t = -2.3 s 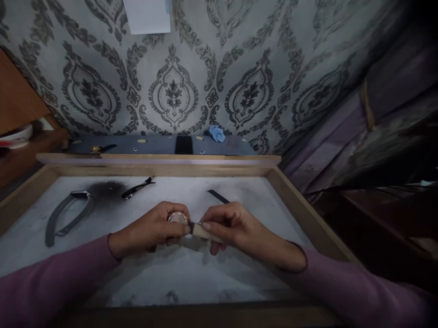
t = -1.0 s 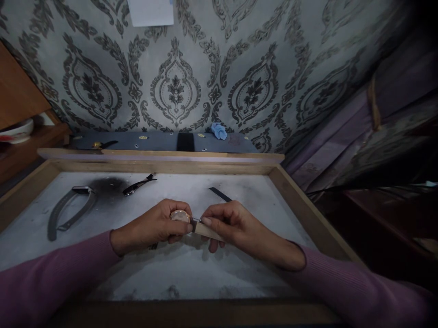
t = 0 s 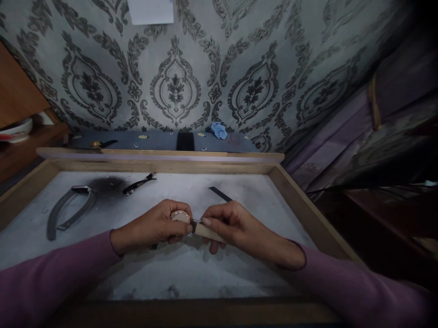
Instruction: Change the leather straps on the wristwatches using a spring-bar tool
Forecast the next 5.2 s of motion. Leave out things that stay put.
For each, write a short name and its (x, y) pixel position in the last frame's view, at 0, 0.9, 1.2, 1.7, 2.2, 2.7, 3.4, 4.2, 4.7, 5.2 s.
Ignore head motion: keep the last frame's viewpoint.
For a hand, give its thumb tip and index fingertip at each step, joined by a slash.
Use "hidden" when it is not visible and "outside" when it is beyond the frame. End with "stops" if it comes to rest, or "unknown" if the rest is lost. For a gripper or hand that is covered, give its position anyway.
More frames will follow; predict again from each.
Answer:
left hand: (195, 229)/(188, 229) (196, 235)/(189, 237) (195, 235)/(190, 238) (198, 230)/(191, 235) (198, 229)/(192, 233) (198, 230)/(194, 231) (199, 229)/(191, 228) (199, 227)/(191, 231) stops
right hand: (198, 220)/(201, 237) (200, 227)/(213, 246) (201, 228)/(215, 247) (201, 225)/(213, 246) (201, 225)/(209, 246) (202, 224)/(210, 245) (202, 223)/(207, 243) stops

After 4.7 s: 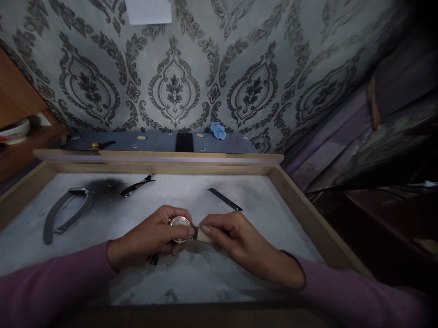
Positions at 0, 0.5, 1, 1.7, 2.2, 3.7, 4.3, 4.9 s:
left hand: (195, 233)/(190, 236) (194, 235)/(189, 237) (198, 232)/(191, 236) (199, 234)/(189, 238) (200, 230)/(189, 237) stops

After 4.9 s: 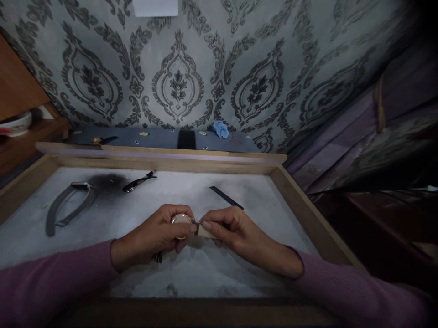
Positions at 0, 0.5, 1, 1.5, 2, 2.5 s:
left hand: (205, 225)/(192, 231) (203, 225)/(192, 233) (201, 228)/(193, 232) (194, 241)/(189, 233) (195, 240)/(188, 234) (194, 247)/(186, 243)

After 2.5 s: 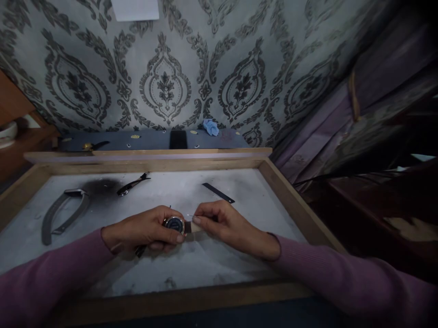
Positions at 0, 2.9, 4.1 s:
wristwatch with only its buckle strap: (174, 225) (251, 196) (251, 196)

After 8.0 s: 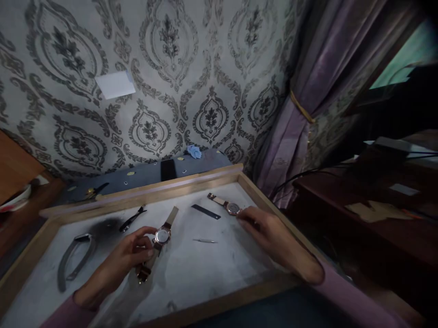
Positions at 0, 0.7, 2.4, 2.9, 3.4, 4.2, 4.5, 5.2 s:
wristwatch with only its buckle strap: (232, 209) (232, 209) (223, 204) (229, 207) (231, 204) (219, 210) (220, 218) (212, 222)
wristwatch with complete brown leather strap: (162, 236) (173, 228) hidden hidden hidden (94, 253) stops
left hand: (159, 249)/(160, 235) (167, 248)/(170, 243) unknown
right hand: (241, 218)/(238, 222) (172, 219)/(175, 220) (222, 210)/(215, 205) (233, 211)/(228, 207) (232, 197)/(229, 198) (222, 213)/(224, 208) (228, 216)/(226, 203) (251, 229)/(251, 225)

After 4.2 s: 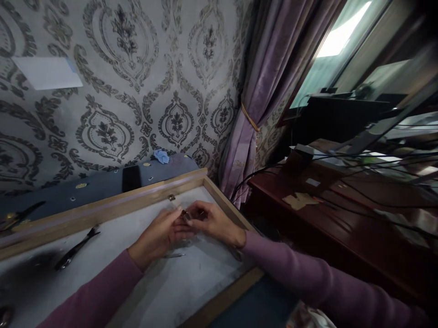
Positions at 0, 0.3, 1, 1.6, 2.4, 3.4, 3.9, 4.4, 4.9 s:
wristwatch with only its buckle strap: (185, 218) (185, 227) (180, 230) (182, 230) (146, 238) (139, 239) (138, 241) stops
loose leather strap half with beige lining: (234, 251) (226, 244) (210, 228) (209, 226) (163, 244) (151, 248) (149, 250) stops
left hand: (185, 209)/(192, 215) (187, 223)/(187, 219) (178, 228)/(183, 226) (183, 230)/(185, 226) (157, 236)/(155, 233) (152, 232)/(156, 233) stops
right hand: (186, 223)/(187, 216) (192, 224)/(190, 211) (214, 232)/(214, 229) (209, 227)/(206, 226) (166, 239)/(169, 238) (158, 241)/(160, 246) (155, 245)/(157, 251) stops

